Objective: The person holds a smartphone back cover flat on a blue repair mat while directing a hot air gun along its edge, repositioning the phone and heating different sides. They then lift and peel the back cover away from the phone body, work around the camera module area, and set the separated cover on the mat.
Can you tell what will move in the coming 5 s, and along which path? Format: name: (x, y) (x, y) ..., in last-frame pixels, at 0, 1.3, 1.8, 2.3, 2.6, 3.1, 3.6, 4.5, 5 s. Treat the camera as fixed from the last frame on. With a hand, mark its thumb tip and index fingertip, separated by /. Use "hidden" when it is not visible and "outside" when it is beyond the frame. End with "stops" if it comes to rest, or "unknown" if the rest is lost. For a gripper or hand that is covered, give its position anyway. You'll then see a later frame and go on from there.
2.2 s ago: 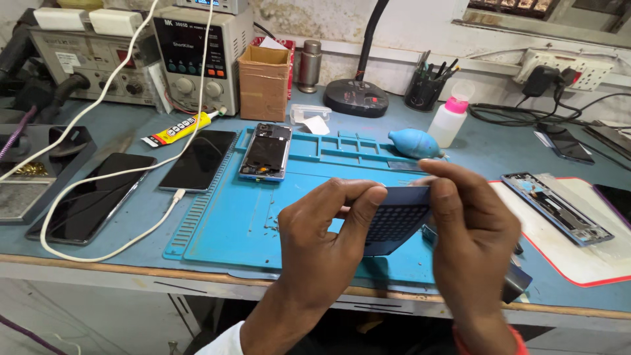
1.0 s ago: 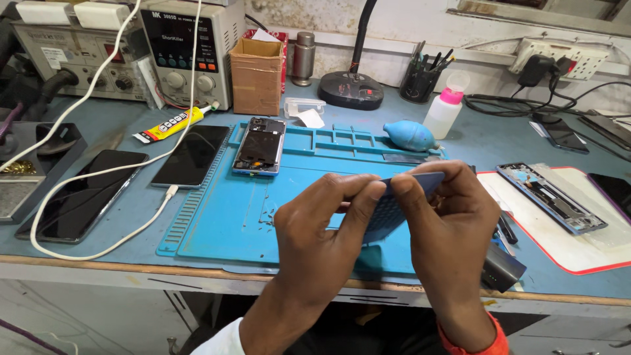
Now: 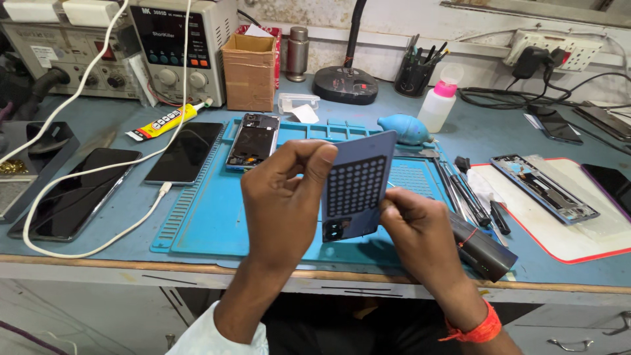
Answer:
blue phone back cover: (356, 187) (312, 156) (345, 158) (352, 150) (354, 144) (334, 139) (367, 222) (354, 170) (339, 167)
black cylindrical rotary tool: (478, 247) (478, 247) (478, 247) (478, 247) (478, 247) (478, 247) (478, 247) (425, 195) (429, 201)
left hand: (329, 150)/(334, 151) (269, 126)/(269, 126) (327, 156)/(305, 118) (346, 199)/(296, 114) (345, 187)/(304, 118) (316, 156)/(305, 142) (340, 219)/(340, 207) (349, 144)/(369, 141) (355, 162)/(358, 134)
right hand: (384, 205)/(374, 204) (373, 219)/(372, 188) (406, 190)/(387, 207) (402, 191)/(388, 202) (399, 193)/(386, 201) (391, 207)/(392, 181) (442, 190)/(434, 176) (419, 195)/(422, 177) (447, 194)/(453, 188)

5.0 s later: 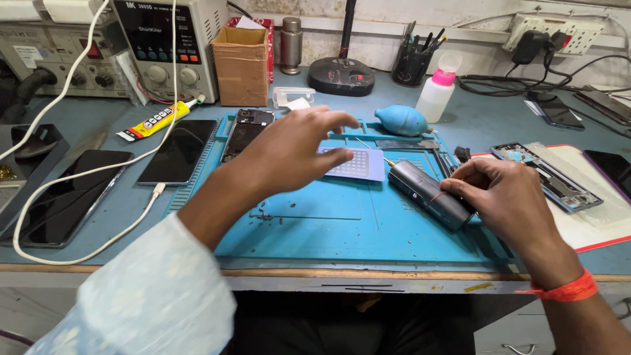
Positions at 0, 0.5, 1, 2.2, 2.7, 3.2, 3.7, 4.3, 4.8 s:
left hand: (353, 156)/(355, 127) (263, 219)/(255, 182) (328, 242)/(314, 198) (294, 250)/(270, 203) (273, 242)/(250, 196) (293, 227)/(290, 188) (290, 238)/(307, 235) (299, 242)/(310, 226) (301, 228)/(310, 222)
right hand: (448, 185)/(454, 179) (438, 222)/(439, 194) (306, 271)/(314, 199) (330, 276)/(344, 208) (349, 265)/(373, 193) (359, 241)/(368, 177) (351, 251)/(355, 192) (354, 247)/(359, 198) (353, 247)/(356, 203)

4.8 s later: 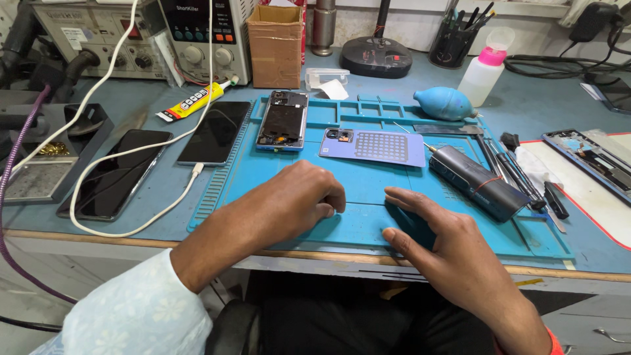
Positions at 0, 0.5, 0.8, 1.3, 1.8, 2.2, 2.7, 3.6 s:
left hand: (332, 213)/(341, 207) (298, 197)/(308, 178) (272, 208)/(284, 191) (264, 212)/(275, 196) (255, 217)/(265, 203) (280, 213)/(285, 198) (317, 181)/(316, 164) (309, 203)/(307, 198)
right hand: (386, 234)/(389, 190) (362, 249)/(367, 201) (336, 223)/(339, 211) (325, 224)/(331, 216) (299, 233)/(303, 228) (320, 198)/(323, 198) (324, 174)/(321, 182) (331, 209)/(323, 194)

